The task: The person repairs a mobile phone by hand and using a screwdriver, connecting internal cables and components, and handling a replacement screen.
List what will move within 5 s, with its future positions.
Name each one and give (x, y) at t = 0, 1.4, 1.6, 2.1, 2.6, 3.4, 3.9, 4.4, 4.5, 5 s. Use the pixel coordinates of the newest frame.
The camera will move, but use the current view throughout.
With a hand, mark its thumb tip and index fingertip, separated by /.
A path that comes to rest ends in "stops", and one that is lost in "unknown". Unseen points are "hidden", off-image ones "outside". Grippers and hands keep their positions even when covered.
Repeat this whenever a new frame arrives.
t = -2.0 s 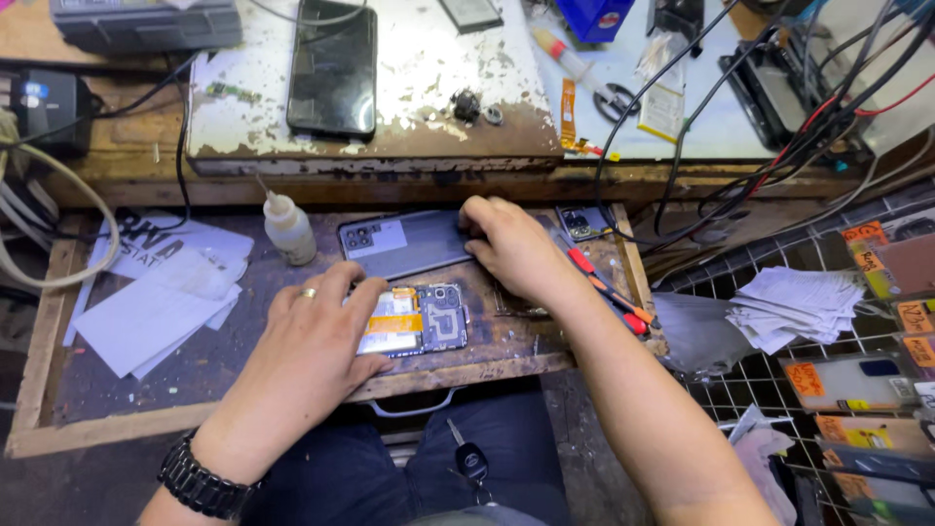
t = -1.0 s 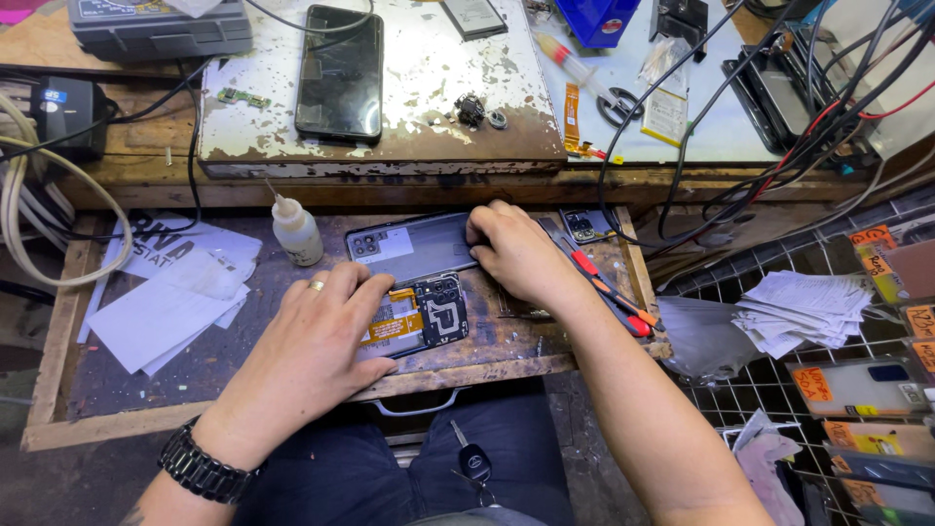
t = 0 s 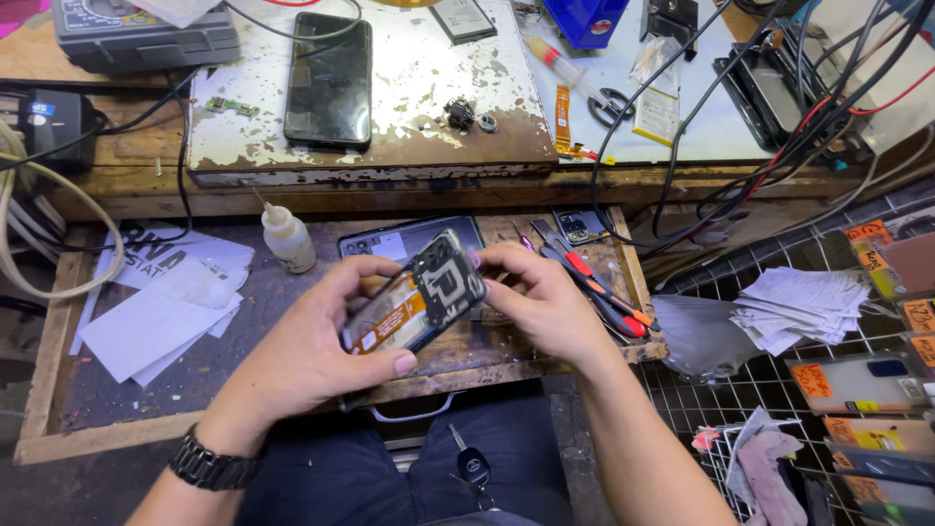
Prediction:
opened smartphone with exposed battery and orange ribbon cable: (409, 311) (408, 325) (408, 328) (406, 329) (409, 330) (413, 344) (416, 346) (418, 347) stops
left hand: (411, 362)/(405, 277) (374, 299)/(447, 333) (373, 301)/(444, 335) (373, 306)/(439, 339) (373, 307)/(437, 330) (391, 322)/(443, 355) (390, 324)/(443, 360) (390, 324)/(442, 343) (391, 325)/(443, 342) (393, 324)/(452, 351)
right hand: (471, 292)/(461, 263) (469, 321)/(458, 316) (466, 320)/(455, 325) (459, 321)/(450, 325) (455, 325)/(448, 326) (457, 329)/(445, 330) (457, 327)/(448, 331) (459, 333)/(449, 334) (460, 334)/(450, 335) (464, 337)/(458, 338)

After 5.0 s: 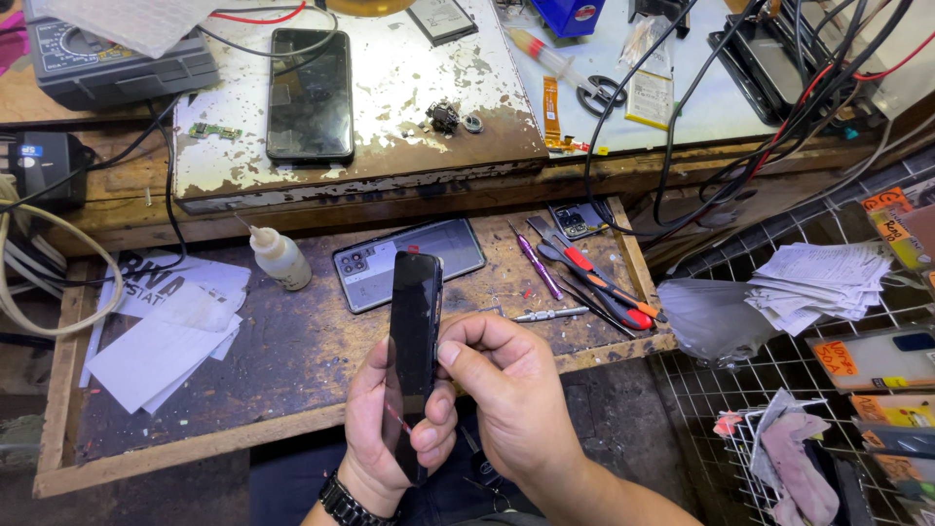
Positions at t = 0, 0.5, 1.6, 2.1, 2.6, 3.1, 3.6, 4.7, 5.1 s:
opened smartphone with exposed battery and orange ribbon cable: (412, 361) (420, 354) (436, 353) (426, 356) (424, 359) (424, 356) (435, 340) (426, 334) (431, 333)
left hand: (382, 338)/(441, 363) (376, 339)/(434, 334) (447, 390)/(450, 317) (411, 395)/(453, 329) (407, 402)/(451, 326) (422, 404)/(445, 316) (461, 390)/(426, 300) (465, 391)/(416, 301) (468, 385)/(409, 293)
right hand: (449, 349)/(443, 350) (454, 352)/(457, 336) (457, 351)/(454, 339) (438, 368)/(436, 354) (433, 376)/(433, 359) (434, 372)/(438, 357) (450, 363)/(450, 349) (466, 358)/(468, 352) (477, 347)/(477, 344)

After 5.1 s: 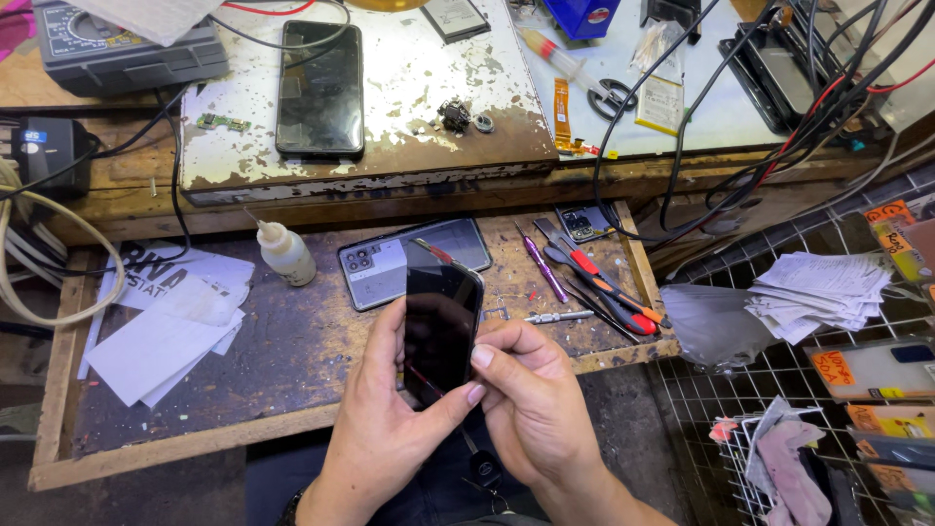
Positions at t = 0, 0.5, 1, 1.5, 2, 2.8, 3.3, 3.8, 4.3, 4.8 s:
opened smartphone with exposed battery and orange ribbon cable: (440, 333) (440, 334) (436, 331) (438, 334) (438, 336) (440, 337) (441, 337) (442, 338) (445, 343) (456, 365)
left hand: (476, 387)/(419, 293) (471, 392)/(441, 304) (469, 395)/(424, 302) (470, 397)/(422, 302) (472, 399)/(417, 300) (472, 399)/(409, 302) (471, 400)/(415, 304) (475, 400)/(439, 309) (472, 403)/(448, 322) (460, 412)/(463, 342)
right hand: (485, 349)/(486, 346) (474, 351)/(474, 348) (476, 353)/(479, 352) (481, 354)/(484, 354) (484, 355)/(484, 358) (484, 355)/(487, 357) (484, 355)/(487, 357) (479, 357)/(485, 359) (472, 357)/(481, 359) (464, 363)/(474, 363)

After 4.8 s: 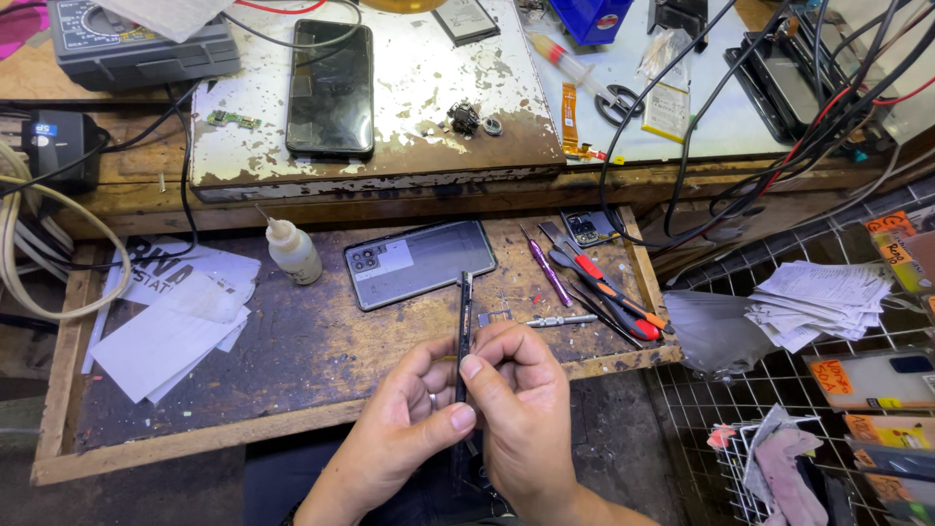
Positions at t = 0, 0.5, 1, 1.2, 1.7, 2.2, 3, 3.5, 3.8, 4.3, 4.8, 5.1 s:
opened smartphone with exposed battery and orange ribbon cable: (463, 365) (448, 377) (423, 389) (425, 396) (423, 400) (422, 400) (452, 389) (446, 394) (447, 393) (446, 391) (451, 380) (443, 355)
left hand: (467, 411)/(469, 342) (444, 405)/(475, 356) (375, 388)/(456, 390) (365, 400)/(473, 386) (366, 393)/(468, 405) (367, 398)/(465, 419) (443, 443)/(476, 361) (438, 435)/(474, 363) (434, 432)/(473, 367) (442, 430)/(469, 360) (448, 424)/(464, 353) (474, 418)/(434, 337)
right hand: (471, 363)/(481, 363) (458, 370)/(466, 365) (477, 401)/(479, 389) (501, 380)/(508, 365) (485, 368)/(488, 348) (480, 372)/(479, 350) (450, 409)/(464, 387) (476, 388)/(463, 385) (476, 385)/(462, 385) (478, 384)/(465, 378) (480, 372)/(467, 369) (494, 363)/(482, 360)

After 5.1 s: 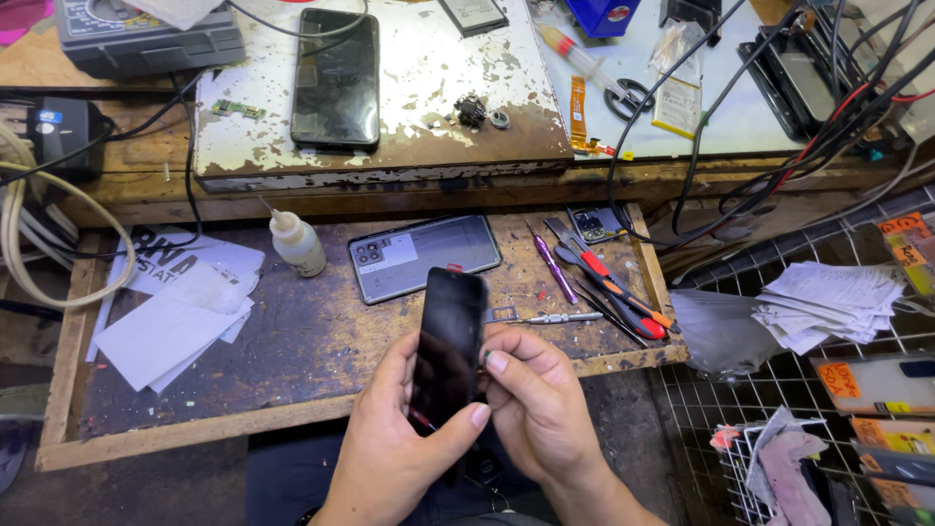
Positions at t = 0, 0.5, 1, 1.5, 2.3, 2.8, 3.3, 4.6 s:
left hand: (477, 415)/(439, 332) (478, 407)/(419, 321) (477, 403)/(419, 321) (478, 406)/(417, 323) (475, 412)/(418, 317) (478, 414)/(424, 321) (472, 417)/(424, 322) (476, 407)/(422, 311)

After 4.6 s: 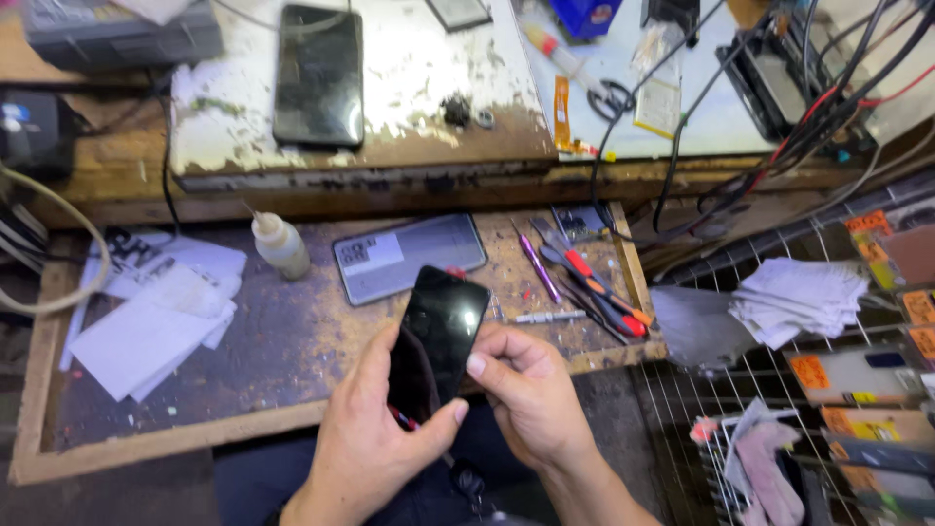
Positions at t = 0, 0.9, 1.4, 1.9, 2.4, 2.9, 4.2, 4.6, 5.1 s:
opened smartphone with exposed battery and orange ribbon cable: (437, 348) (428, 352) (421, 341) (365, 344) (372, 340) (378, 344) (389, 352) stops
left hand: (462, 410)/(408, 315) (451, 407)/(404, 311) (440, 397)/(420, 325) (312, 355)/(415, 328) (307, 344)/(429, 329) (321, 353)/(431, 330) (350, 361)/(431, 331) (351, 358)/(429, 331) (359, 367)/(431, 328)
right hand: (476, 371)/(476, 371) (467, 357)/(467, 357) (468, 349)/(461, 347) (463, 333)/(455, 335) (453, 353)/(448, 353) (451, 360)/(448, 356) stops

